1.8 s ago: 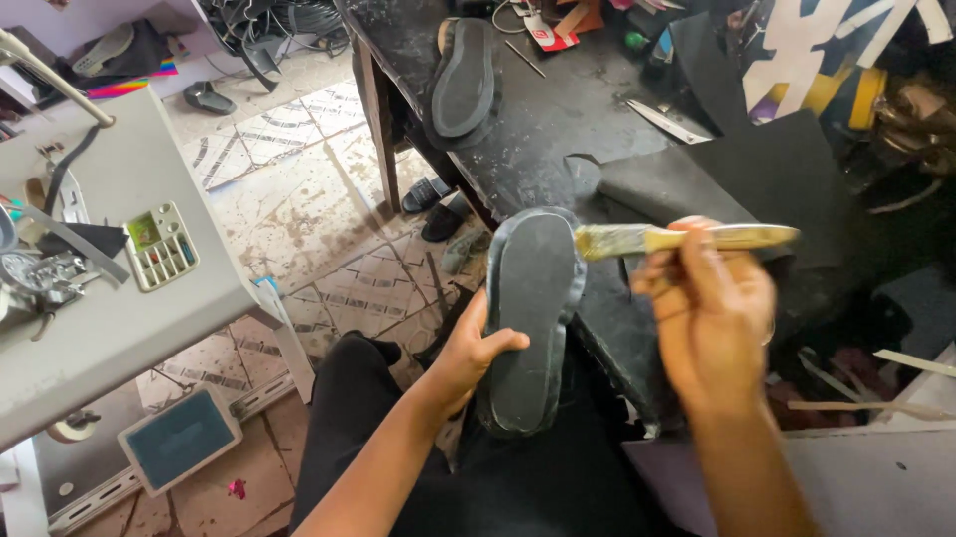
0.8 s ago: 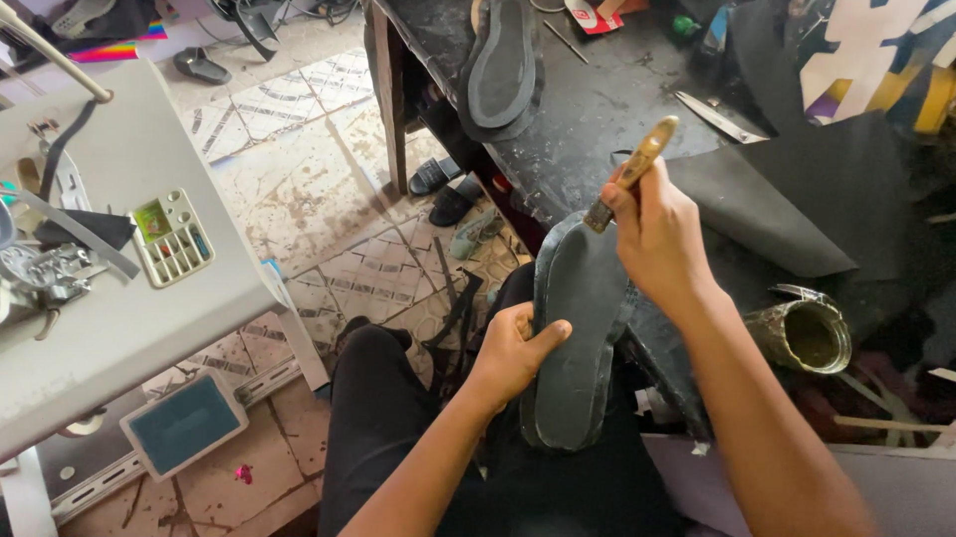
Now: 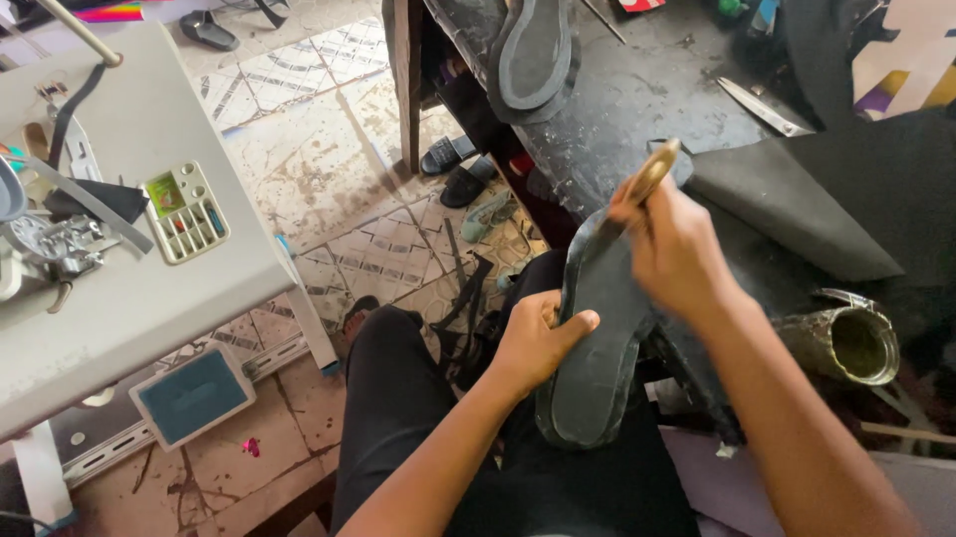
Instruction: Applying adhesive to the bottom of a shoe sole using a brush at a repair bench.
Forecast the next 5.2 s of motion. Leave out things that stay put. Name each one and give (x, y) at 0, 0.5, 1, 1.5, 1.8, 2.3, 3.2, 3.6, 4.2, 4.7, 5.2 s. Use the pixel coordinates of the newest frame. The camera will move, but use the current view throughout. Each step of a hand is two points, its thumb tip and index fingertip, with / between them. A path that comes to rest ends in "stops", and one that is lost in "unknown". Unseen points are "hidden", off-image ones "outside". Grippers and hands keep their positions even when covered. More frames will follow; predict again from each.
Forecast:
wooden-handled glue brush: (638, 191) (617, 210) (613, 214) (653, 174) (692, 163) (671, 154) (727, 174) (712, 185) (750, 230) (748, 225) (750, 237)
right hand: (619, 210)/(624, 198) (603, 237)/(604, 226) (598, 238)/(600, 228) (638, 181)/(654, 172) (666, 163)/(687, 162) (653, 157)/(675, 160) (704, 175)/(723, 172) (695, 193)/(704, 187) (720, 232)/(726, 223) (722, 233)/(728, 223) (724, 244)/(735, 230)

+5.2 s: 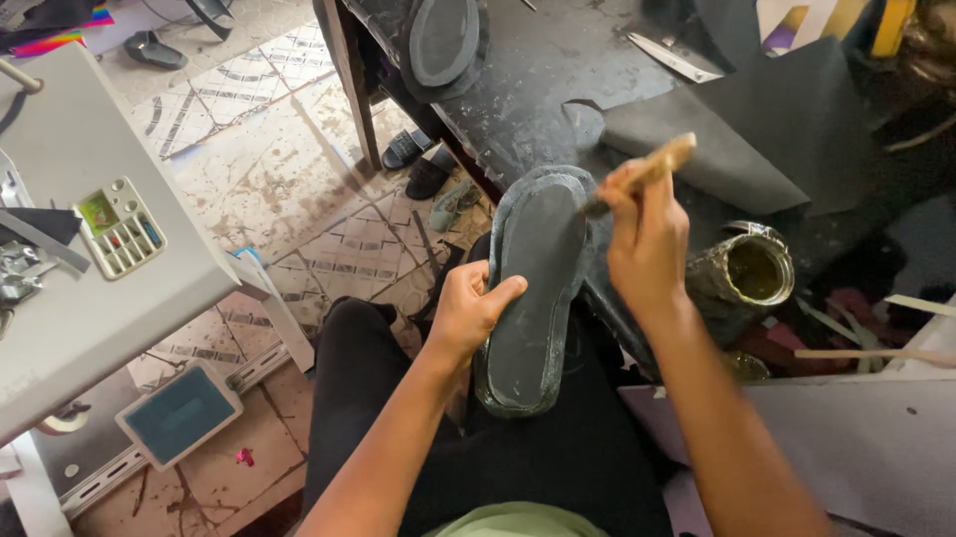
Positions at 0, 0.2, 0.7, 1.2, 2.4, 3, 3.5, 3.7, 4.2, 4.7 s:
wooden-handled glue brush: (638, 176) (640, 162) (847, 242) (844, 229) (793, 265) (845, 261) (924, 185) (858, 201) (684, 245) (613, 271)
left hand: (522, 280)/(524, 284) (523, 277)/(524, 284) (529, 273)/(530, 279) (533, 272)/(514, 291) (534, 274)/(505, 295) (535, 273)/(535, 279) (533, 271)/(528, 283) stops
right hand: (616, 186)/(624, 171) (617, 179)/(623, 166) (825, 242)/(839, 230) (822, 223)/(843, 221) (781, 274)/(776, 264) (880, 242)/(868, 248) outside outside (660, 243)/(679, 231) (597, 272)/(607, 266)

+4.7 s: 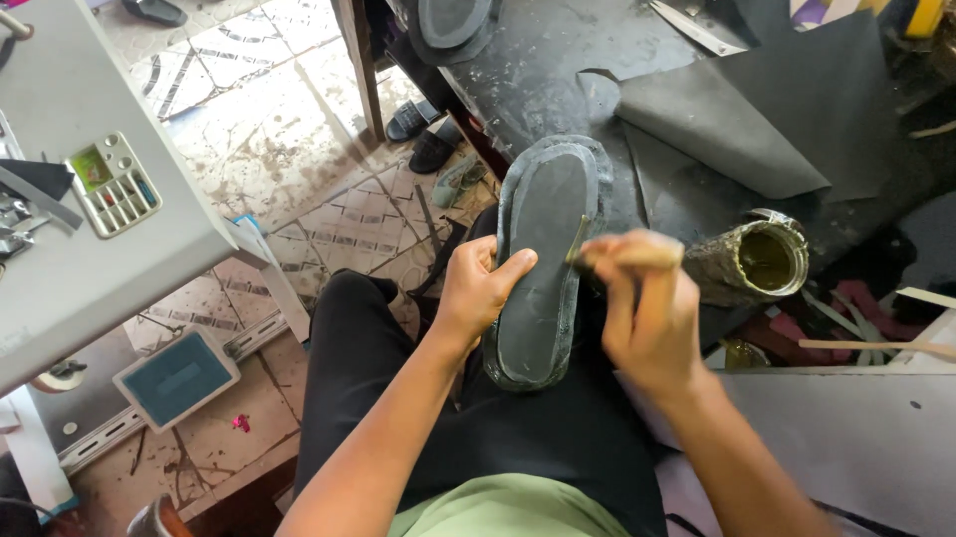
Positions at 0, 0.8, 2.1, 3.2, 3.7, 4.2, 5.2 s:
wooden-handled glue brush: (624, 258) (675, 201) (680, 244) (649, 193) (649, 204) (672, 216) (638, 256)
left hand: (533, 255)/(529, 267) (536, 253)/(526, 268) (536, 253)/(526, 269) (535, 256)/(526, 274) (536, 255)/(529, 270) (540, 256)/(536, 267) (542, 252)/(507, 280)
right hand: (608, 258)/(619, 253) (650, 204)/(662, 196) (650, 245)/(661, 234) (629, 198)/(638, 192) (631, 212)/(645, 203) (642, 221)/(656, 208) (620, 262)/(626, 251)

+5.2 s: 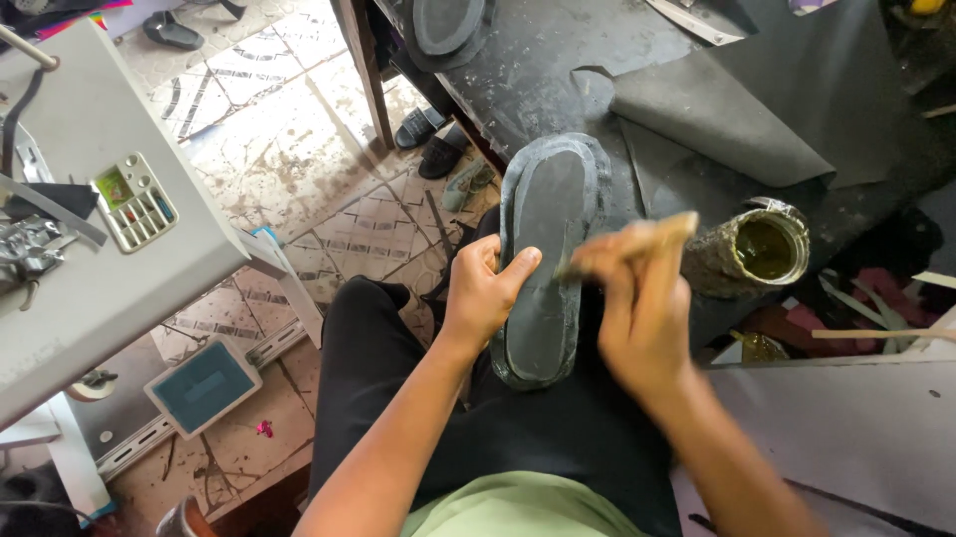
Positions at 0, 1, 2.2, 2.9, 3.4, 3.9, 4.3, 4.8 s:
black shoe sole: (548, 261) (540, 255) (525, 243) (500, 233) (478, 220) (474, 209) (501, 217) (516, 213)
wooden-handled glue brush: (626, 249) (616, 325) (622, 361) (621, 357) (608, 353) outside (945, 244) (787, 236)
left hand: (536, 250)/(502, 279) (529, 247)/(521, 253) (510, 229)/(501, 250) (488, 227)/(483, 250) (463, 221)/(468, 232) (481, 225)/(469, 213) (503, 235)/(489, 209) (518, 235)/(506, 210)
right hand: (609, 256)/(614, 245) (593, 323)/(610, 319) (589, 354)/(607, 350) (584, 349)/(609, 344) (581, 343)/(610, 334) outside (897, 234)/(932, 230) (769, 244)/(781, 227)

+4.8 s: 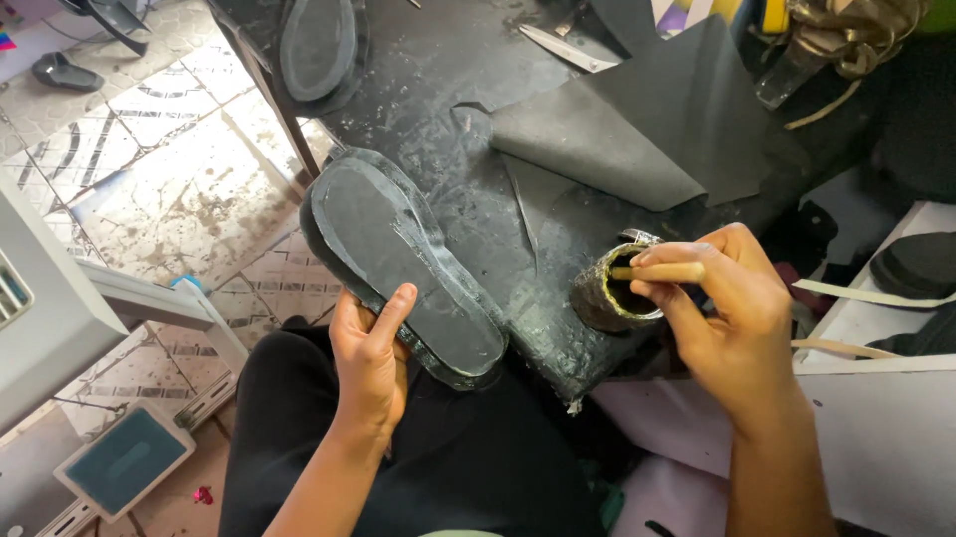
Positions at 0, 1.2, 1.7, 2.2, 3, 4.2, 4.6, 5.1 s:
black shoe sole: (403, 265) (377, 279) (367, 278) (366, 285) (358, 288) (331, 300) (324, 305) (342, 311)
wooden-handled glue brush: (654, 273) (712, 276) (732, 210) (659, 246) (534, 309) (541, 361) (543, 359) (497, 376)
left hand: (406, 289)/(395, 263) (379, 300)/(358, 263) (391, 309)/(372, 274) (398, 309)/(378, 278) (389, 312)/(377, 289) (363, 316)/(346, 295) (371, 321)/(360, 303) (389, 331)/(370, 310)
right hand: (641, 281)/(646, 266) (743, 257)/(737, 261) (792, 204)/(777, 226) unknown

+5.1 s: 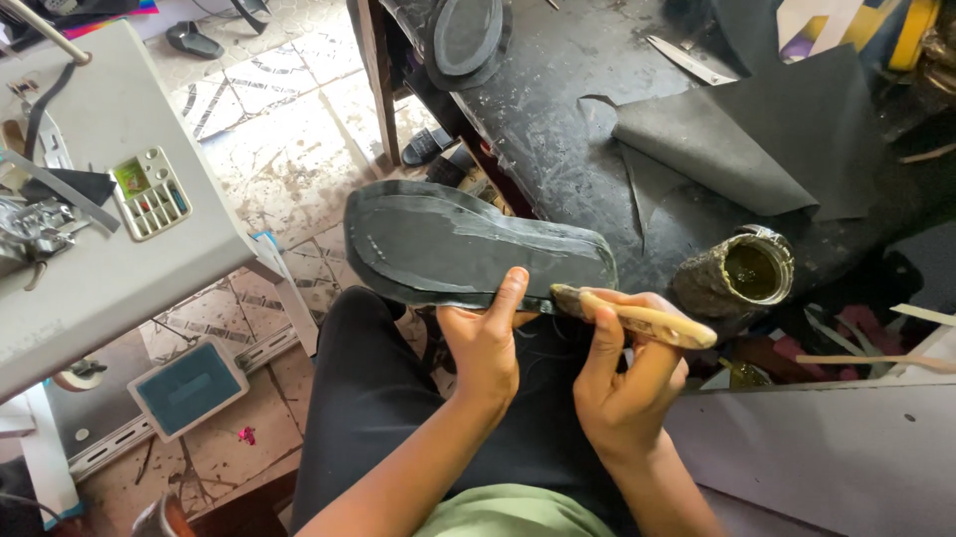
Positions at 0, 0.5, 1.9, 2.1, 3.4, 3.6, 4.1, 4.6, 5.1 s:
black shoe sole: (478, 251) (461, 260) (469, 261) (468, 265) (457, 261) (464, 256) (444, 251) stops
wooden-handled glue brush: (632, 316) (667, 301) (692, 321) (661, 358) (684, 287) (676, 270) (680, 321) (690, 318) (677, 289)
left hand: (518, 274)/(500, 255) (508, 278)/(491, 259) (478, 272)/(472, 259) (472, 270)/(471, 260) (486, 278)/(474, 260) (490, 280)/(468, 256) (481, 279)/(466, 258) (478, 275)/(461, 254) (476, 276)/(458, 254)
right hand: (612, 304)/(629, 297) (635, 291)/(650, 289) (666, 308)/(706, 311) (631, 330)/(675, 343) (646, 282)/(679, 270) (640, 268)/(669, 253) (646, 306)/(668, 295) (645, 312)/(672, 292) (635, 283)/(664, 273)

